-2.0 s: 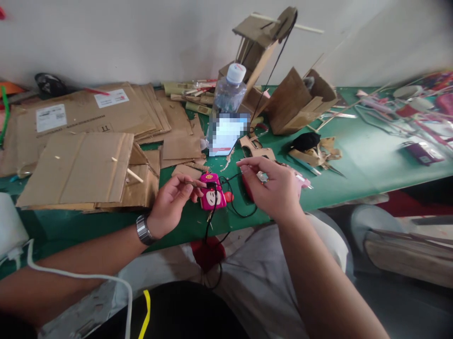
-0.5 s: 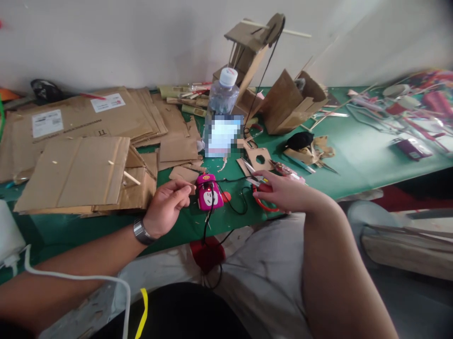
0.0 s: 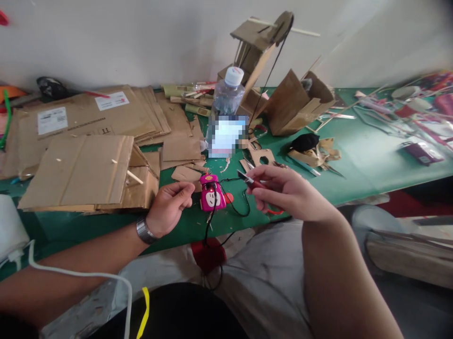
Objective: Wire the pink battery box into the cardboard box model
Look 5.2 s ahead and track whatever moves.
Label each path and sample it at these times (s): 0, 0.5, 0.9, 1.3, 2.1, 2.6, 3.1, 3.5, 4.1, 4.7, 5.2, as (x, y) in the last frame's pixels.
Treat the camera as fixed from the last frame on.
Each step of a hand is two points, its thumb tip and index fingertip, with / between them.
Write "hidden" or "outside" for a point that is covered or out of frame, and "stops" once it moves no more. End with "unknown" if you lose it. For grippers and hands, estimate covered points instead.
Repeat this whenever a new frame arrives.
red-handled craft knife: (259, 187) (222, 203) (224, 213) (221, 206) (225, 216) (224, 215) (227, 203) (227, 203) (218, 197) (255, 177) hidden
left hand: (195, 186)/(195, 190) (193, 188)/(192, 190) (192, 189)/(192, 190) (194, 185)/(187, 198) (193, 190)/(195, 188) (193, 189)/(195, 190) (196, 190)/(198, 190) (197, 192)/(195, 197) (197, 193)/(194, 202) (190, 188)/(194, 188) (194, 192)/(197, 195)
right hand: (248, 190)/(243, 181) (210, 205)/(203, 199) (209, 203)/(201, 201) (207, 206)/(199, 198) (209, 201)/(202, 202) (208, 200)/(200, 204) (213, 203)/(209, 194) (217, 199)/(210, 193) (218, 202)/(208, 198) (250, 177)/(247, 166) (243, 173)/(240, 168)

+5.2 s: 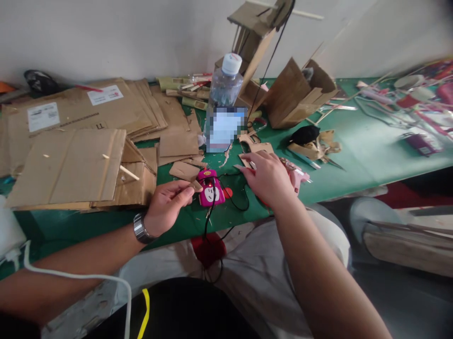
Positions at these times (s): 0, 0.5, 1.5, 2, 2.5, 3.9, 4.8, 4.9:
small cardboard piece: (196, 186) (196, 193) (185, 181) (193, 181) (193, 184) (195, 189) stops
left hand: (192, 188)/(196, 190) (192, 190)/(196, 198) (185, 175)/(185, 183) (193, 184)/(190, 184) (197, 191)/(193, 185) (202, 190)/(198, 191) stops
right hand: (242, 168)/(239, 162) (225, 165)/(214, 165) (192, 191)/(189, 192) (206, 180)/(206, 183) (201, 187)/(194, 187) (202, 187)/(197, 191) stops

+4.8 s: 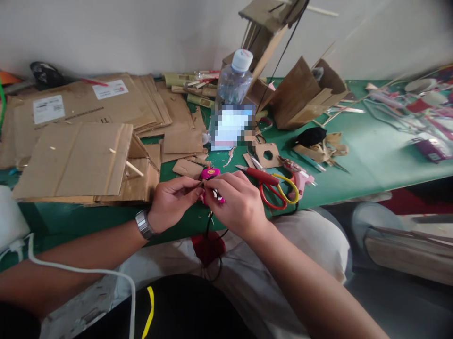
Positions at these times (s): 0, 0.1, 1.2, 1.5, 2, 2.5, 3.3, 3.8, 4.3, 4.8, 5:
red-handled craft knife: (260, 176) (260, 176) (252, 170) (245, 179) (228, 216) (228, 216) (229, 216) (229, 215) (224, 210) (228, 205) (229, 215)
small cardboard piece: (201, 186) (201, 186) (194, 181) (195, 179) (196, 181) (197, 181) (198, 183) (200, 184) stops
left hand: (207, 190)/(204, 188) (207, 190)/(203, 187) (196, 182)/(193, 180) (195, 179)/(193, 179) (196, 180)/(197, 180) (199, 180)/(200, 182) (197, 186)/(201, 183) (196, 190)/(203, 184) stops
right hand: (207, 185)/(204, 189) (206, 186)/(203, 189) (251, 174)/(247, 168) (240, 173)/(232, 164) (213, 199)/(200, 195) (212, 197)/(202, 194) (214, 195)/(202, 193) (215, 199)/(202, 193) stops

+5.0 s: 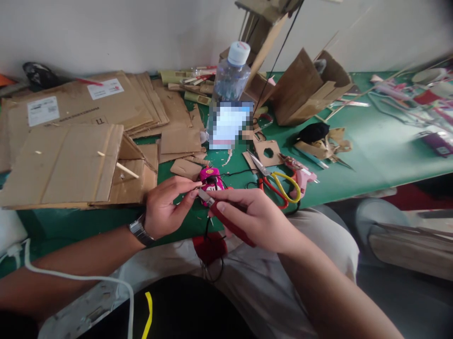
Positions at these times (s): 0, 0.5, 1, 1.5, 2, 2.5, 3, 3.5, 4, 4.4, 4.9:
red-handled craft knife: (226, 218) (226, 208) (227, 218) (227, 220) (225, 221) (224, 223) (217, 214) (219, 207) (215, 214) (227, 197) (226, 194)
small cardboard piece: (199, 186) (199, 186) (196, 183) (195, 185) (198, 187) (197, 188) (196, 188) (195, 185) (191, 184) (184, 177) (199, 194)
left hand: (194, 192)/(203, 186) (195, 192)/(204, 185) (193, 186)/(199, 185) (192, 187)/(194, 183) (192, 190)/(198, 189) (191, 190)/(196, 190) (189, 189)/(193, 187) (190, 187)/(190, 190) (187, 183)/(184, 178) (185, 177)/(180, 177) (201, 195)/(190, 192)
right hand: (214, 203)/(199, 194) (214, 205)/(200, 194) (211, 200)/(198, 192) (210, 200)/(197, 194) (209, 203)/(197, 195) (210, 204)/(195, 197) (209, 206)/(195, 195) (213, 206)/(200, 195) (209, 207)/(199, 201) (208, 198)/(206, 190) (203, 193)/(208, 188)

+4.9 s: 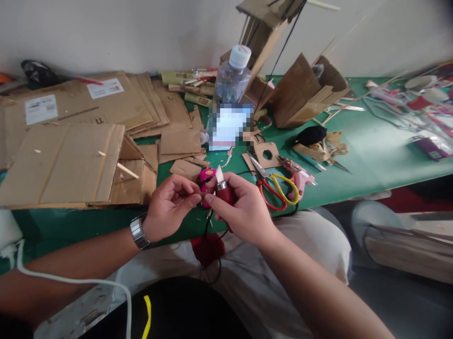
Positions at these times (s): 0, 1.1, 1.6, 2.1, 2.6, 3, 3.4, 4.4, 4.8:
red-handled craft knife: (226, 195) (220, 225) (222, 220) (222, 225) (225, 220) (229, 218) (229, 217) (232, 197) (266, 163)
small cardboard piece: (199, 195) (196, 194) (199, 198) (198, 201) (201, 201) (204, 204) (205, 204) (193, 183) (192, 179)
left hand: (201, 196)/(190, 193) (193, 194)/(194, 200) (196, 201)/(200, 203) (195, 205)/(198, 207) (196, 199)/(198, 200) (204, 213)/(205, 203) (205, 212)/(206, 202) (189, 186)/(192, 180) (191, 178)/(194, 180)
right hand: (203, 194)/(208, 189) (200, 206)/(222, 231) (204, 210)/(224, 230) (202, 211)/(220, 232) (206, 214)/(222, 231) (214, 218)/(219, 228) (217, 215)/(210, 216) (223, 190)/(217, 182) (254, 163)/(255, 154)

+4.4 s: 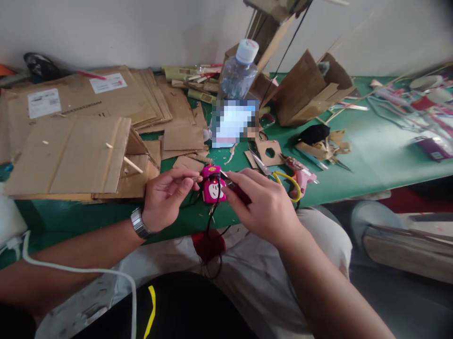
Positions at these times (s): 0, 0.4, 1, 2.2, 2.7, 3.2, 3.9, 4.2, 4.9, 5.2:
red-handled craft knife: (239, 192) (271, 161) (246, 156) (251, 156) stops
small cardboard piece: (197, 179) (196, 174) (194, 176) (180, 167) (199, 176) (203, 183) (203, 184) (204, 185) (202, 182) (201, 182)
short black cord: (191, 201) (191, 201) (191, 201) hidden (220, 186) (221, 188) (224, 190) (224, 190) (218, 187) (217, 187)
left hand: (194, 182)/(197, 176) (196, 174)/(198, 176) (194, 181)/(192, 170) (183, 168)/(179, 166) (198, 180)/(198, 175) (202, 186)/(201, 181) (203, 187)/(199, 181) (205, 189)/(201, 182) (204, 183)/(202, 181) (203, 183)/(201, 183)
right hand: (227, 185)/(221, 178) (258, 160)/(258, 151) (239, 156)/(236, 152) (174, 212)/(178, 212) (216, 186)/(210, 186) (215, 186)/(210, 186) (213, 183)/(205, 183) (213, 181)/(207, 184) (208, 183)/(205, 182) (205, 184)/(204, 181)

